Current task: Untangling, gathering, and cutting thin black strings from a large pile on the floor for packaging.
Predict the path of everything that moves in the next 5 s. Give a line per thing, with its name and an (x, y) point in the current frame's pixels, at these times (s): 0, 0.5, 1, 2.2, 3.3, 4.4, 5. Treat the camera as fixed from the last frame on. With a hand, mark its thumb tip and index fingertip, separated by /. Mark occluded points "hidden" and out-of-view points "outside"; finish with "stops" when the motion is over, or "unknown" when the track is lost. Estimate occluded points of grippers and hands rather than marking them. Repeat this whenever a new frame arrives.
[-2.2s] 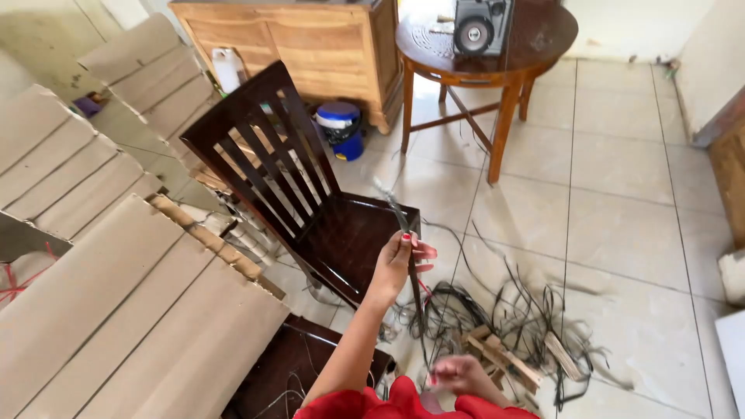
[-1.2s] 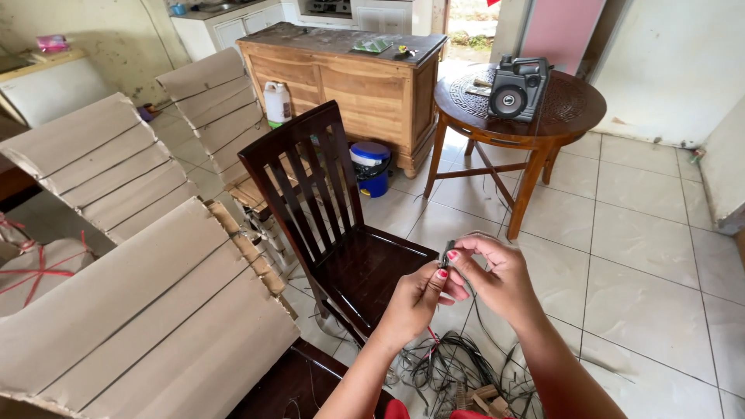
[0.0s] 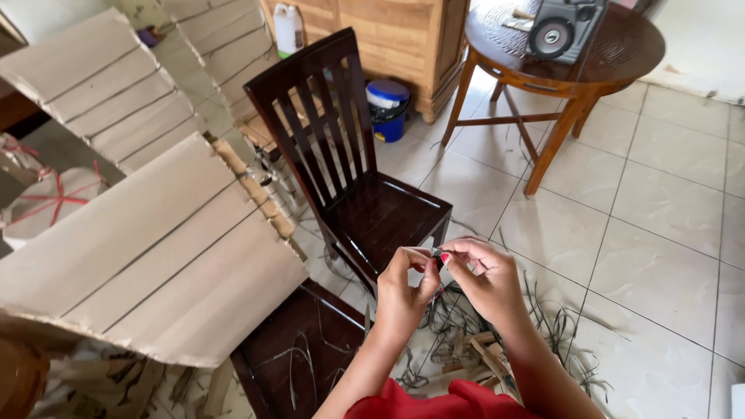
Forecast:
black plastic raffia string: (436, 258) (416, 274) (385, 275) (267, 322) (277, 319) (271, 342) (253, 349)
left hand: (432, 258)/(427, 266) (411, 272)/(410, 268) (382, 280)/(375, 267) (267, 328)/(256, 324) (278, 328)/(266, 318) (267, 348)/(263, 343) (241, 355)/(248, 346)
right hand: (448, 258)/(441, 254) (427, 269)/(418, 256) (391, 284)/(384, 263) (284, 321)/(270, 319) (286, 323)/(282, 319) (276, 344)/(285, 340) (266, 358)/(269, 355)

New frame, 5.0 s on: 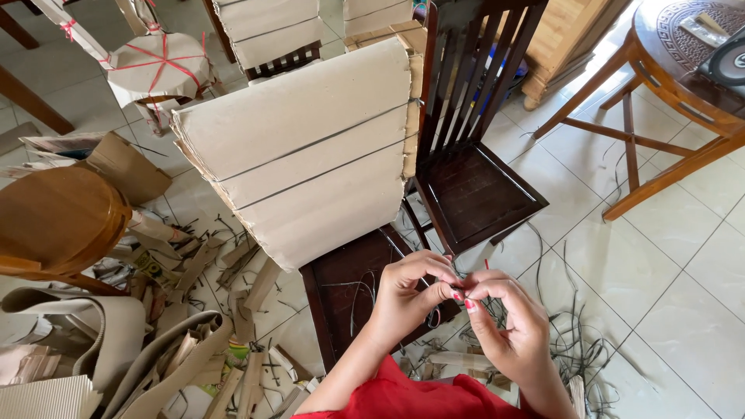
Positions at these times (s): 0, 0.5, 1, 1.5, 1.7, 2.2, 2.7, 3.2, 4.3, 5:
black plastic raffia string: (461, 289) (462, 285) (469, 290) (466, 291) (466, 294) (471, 299) (467, 284) (463, 274) (457, 270) (461, 265)
left hand: (457, 292)/(457, 284) (458, 286)/(460, 280) (461, 289)/(464, 282) (461, 293)/(462, 283) (459, 293)/(462, 284) (466, 298)/(466, 289) (468, 289)/(459, 280) (457, 275)/(460, 264) stops
right hand: (473, 302)/(471, 300) (471, 300)/(470, 290) (482, 297)/(477, 286) (477, 300)/(473, 288) (476, 302)/(472, 289) (480, 304)/(478, 290) (475, 289)/(473, 281) (470, 283)/(468, 274) (470, 268)/(461, 269) (470, 273)/(469, 263)

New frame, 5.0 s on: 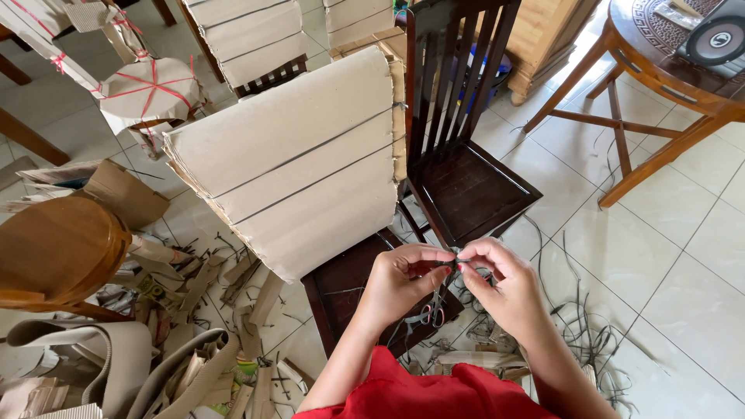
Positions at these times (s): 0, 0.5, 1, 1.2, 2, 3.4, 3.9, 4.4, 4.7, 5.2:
black plastic raffia string: (454, 261) (462, 254) (455, 257) (451, 258) (446, 259) (438, 244) (448, 248) (435, 249) (420, 264) (409, 258)
left hand: (446, 272)/(450, 255) (459, 272)/(462, 261) (451, 273)/(450, 258) (450, 276)/(445, 256) (444, 266)/(442, 250) (426, 259)/(414, 244) (456, 263)/(448, 251) (389, 226)/(397, 226) (356, 216)/(363, 216) (363, 235)/(371, 244)
right hand: (464, 268)/(462, 258) (480, 268)/(470, 262) (475, 269)/(468, 250) (456, 289)/(460, 275) (451, 275)/(451, 274) (458, 269)/(453, 275) (452, 264)/(451, 264) (479, 243)/(477, 243) (448, 279)/(454, 271) (467, 247)/(471, 267)

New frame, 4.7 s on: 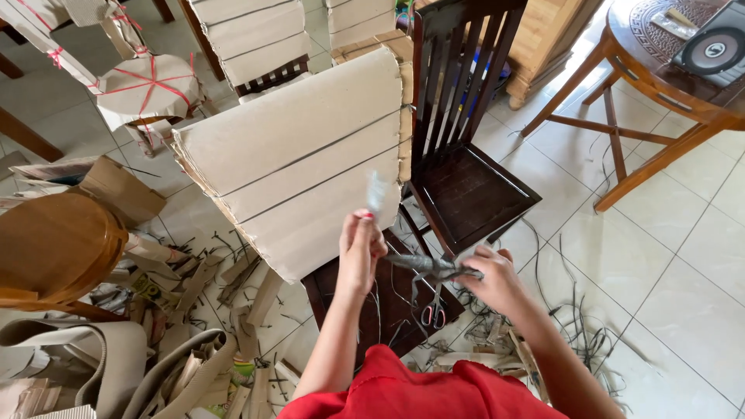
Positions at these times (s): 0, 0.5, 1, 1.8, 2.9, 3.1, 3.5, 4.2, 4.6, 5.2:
black plastic raffia string: (428, 265) (416, 259) (427, 268) (409, 287) (478, 361) (426, 352) (390, 371) (491, 361) (489, 381) (481, 387)
left hand: (367, 216)/(372, 216) (371, 235)/(380, 245) (396, 281)/(394, 293) (390, 285)/(398, 288) outside (400, 376)/(412, 376) (360, 365)/(363, 363) (542, 383)/(504, 361) (458, 367)/(473, 377) (501, 375)/(506, 364)
right hand: (455, 280)/(461, 272) (473, 249)/(478, 268) (492, 228)/(484, 242) (433, 327)/(444, 314) (521, 307)/(522, 309) (521, 338)/(536, 340) (588, 299)/(565, 318) (502, 369)/(494, 349) (537, 354)/(527, 354) (531, 374)/(528, 377)

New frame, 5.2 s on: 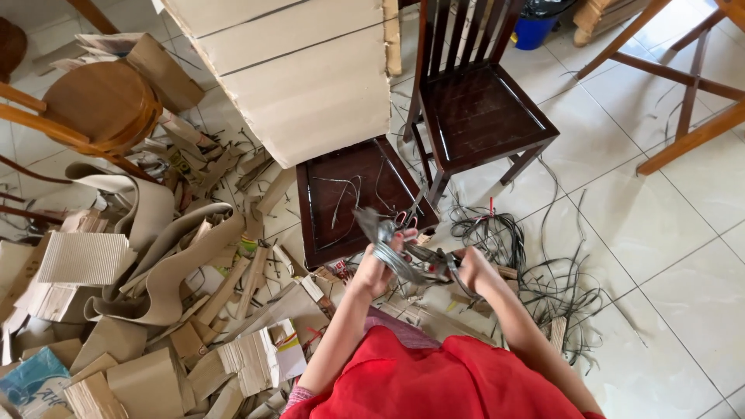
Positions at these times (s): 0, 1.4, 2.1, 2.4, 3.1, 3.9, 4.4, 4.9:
black plastic raffia string: (398, 256) (327, 202) (387, 171) (442, 197) (484, 236) (488, 226) (478, 207) (480, 209)
thin split strand of black raffia: hidden (353, 177) (342, 186) stops
left hand: (403, 235)/(415, 231) (325, 212)/(332, 209) (381, 182)/(382, 167) (410, 226)/(448, 191) (490, 231)/(484, 229) (468, 200)/(470, 206) (473, 215)/(475, 201) (475, 206)/(480, 206)
right hand: (458, 266)/(454, 268) (355, 174)/(378, 167) (394, 143)/(397, 144) (446, 177)/(447, 171) (498, 235)/(502, 223) (517, 218)/(515, 222) (473, 209)/(476, 201) (472, 211)/(474, 204)

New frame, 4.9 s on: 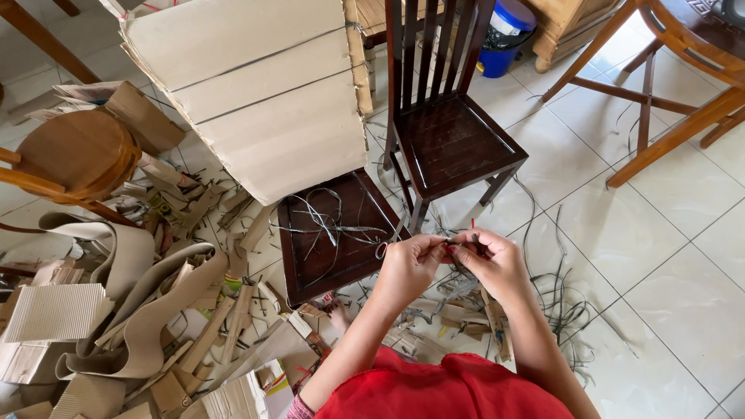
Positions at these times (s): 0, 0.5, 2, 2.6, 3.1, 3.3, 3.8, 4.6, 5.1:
black plastic raffia string: (454, 247) (457, 259) (447, 271) (429, 249) (390, 195) (377, 182) (342, 156) (330, 141) (355, 139)
left hand: (449, 245)/(454, 244) (437, 246)/(445, 244) (439, 266)/(438, 262) (419, 236)/(421, 235) (389, 192)/(388, 192) (371, 177)/(369, 177) (315, 140)/(318, 139) (294, 129)/(306, 146) (307, 115)/(312, 120)
right hand: (447, 249)/(449, 243) (483, 236)/(479, 235) (439, 263)/(440, 255) (428, 232)/(427, 228) (389, 189)/(390, 182) (376, 179)/(379, 177) (361, 142)/(362, 148) (405, 89)/(406, 92) (395, 118)/(396, 110)

